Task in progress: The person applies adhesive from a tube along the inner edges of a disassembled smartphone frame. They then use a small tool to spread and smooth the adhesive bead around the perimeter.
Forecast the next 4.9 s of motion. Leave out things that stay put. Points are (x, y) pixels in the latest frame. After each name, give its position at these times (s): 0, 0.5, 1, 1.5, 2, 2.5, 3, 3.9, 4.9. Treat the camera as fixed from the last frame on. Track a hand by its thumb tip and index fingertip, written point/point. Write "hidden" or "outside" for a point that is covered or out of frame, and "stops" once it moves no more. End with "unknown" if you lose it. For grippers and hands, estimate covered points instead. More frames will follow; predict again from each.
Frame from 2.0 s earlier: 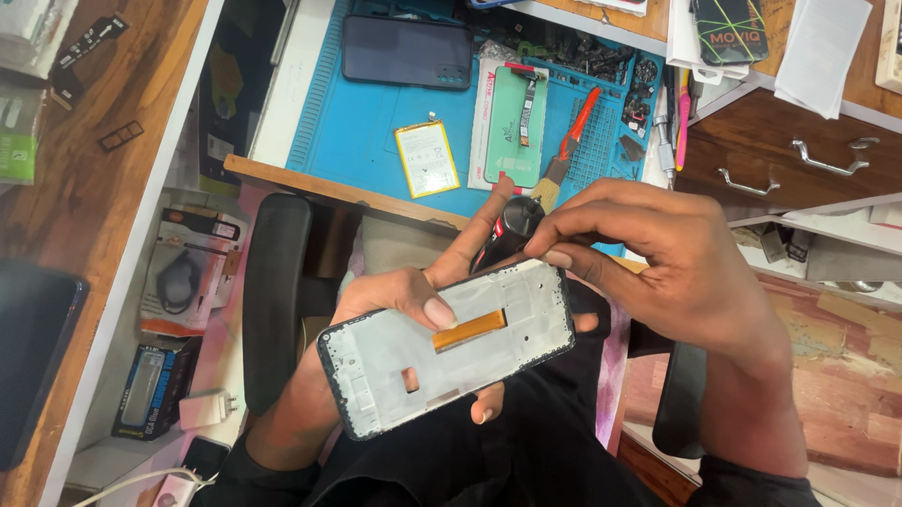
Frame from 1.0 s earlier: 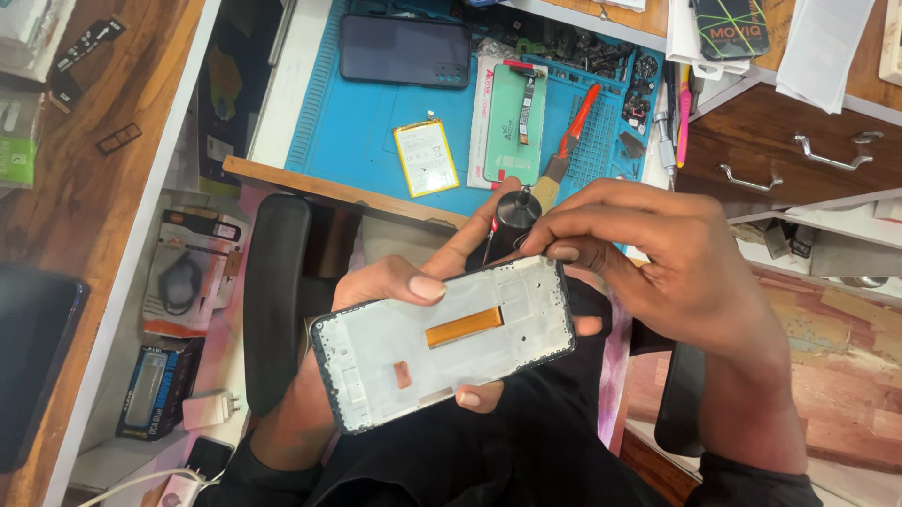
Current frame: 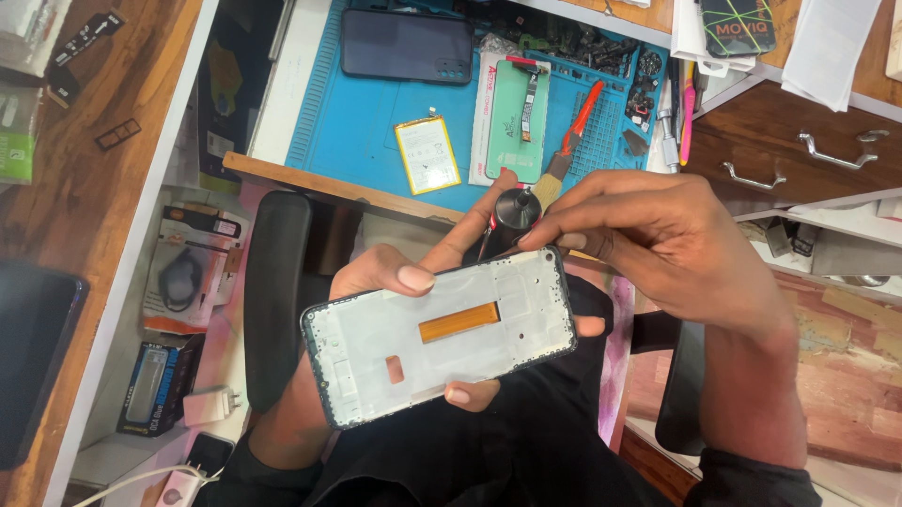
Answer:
silver smartphone frame with black rim: (438, 337) (437, 339) (440, 345) (438, 355) (437, 360) (436, 360) (438, 364) (437, 370) (436, 349)
left hand: (407, 275)/(519, 188) (406, 278)/(523, 191) (435, 285)/(518, 191) (454, 332)/(499, 181) (432, 325)/(504, 191) (447, 338)/(502, 184) (455, 358)/(503, 179) (436, 340)/(515, 193) (413, 328)/(519, 178)
right hand: (578, 250)/(540, 233) (568, 259)/(538, 239) (553, 261)/(540, 243) (548, 259)/(540, 237) (545, 258)/(538, 239) (543, 254)/(538, 236) (545, 260)/(539, 238) (561, 274)/(548, 252) (587, 215)/(566, 159)

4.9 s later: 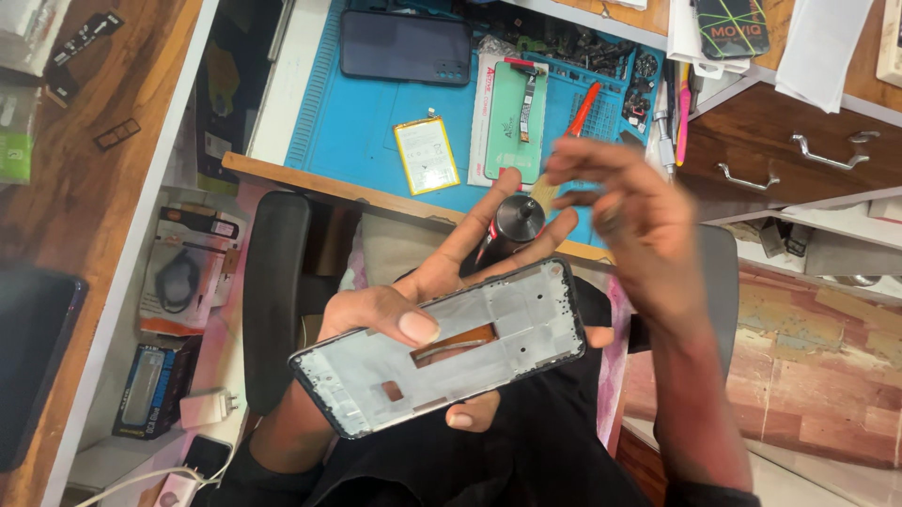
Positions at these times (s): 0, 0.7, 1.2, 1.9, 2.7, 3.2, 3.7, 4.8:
silver smartphone frame with black rim: (438, 348) (428, 302) (447, 304) stops
blue and red adhesive tube: (507, 234) (642, 141) (745, 239) (686, 283) (646, 313) (633, 315) stops
left hand: (416, 327)/(520, 177) (394, 227)/(475, 130) (412, 196)/(532, 168) (412, 203)/(527, 168) (422, 202)/(532, 177) stops
right hand: (589, 215)/(568, 159) (635, 200)/(636, 174) (813, 255)/(749, 218) (704, 301)/(709, 256) (646, 326)/(654, 278) (632, 325)/(645, 276) (627, 318)/(636, 273) (621, 316)/(628, 274)

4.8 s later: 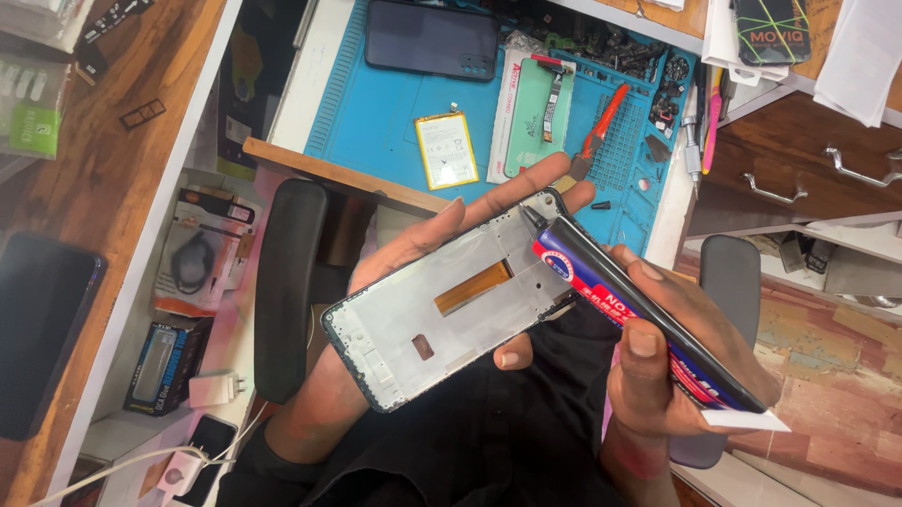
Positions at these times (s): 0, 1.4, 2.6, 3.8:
blue and red adhesive tube: (645, 318) (660, 317) (667, 318) (671, 319)
right hand: (640, 317)/(648, 276) (655, 320)/(670, 272) (662, 324)/(670, 276) (670, 324)/(683, 274)

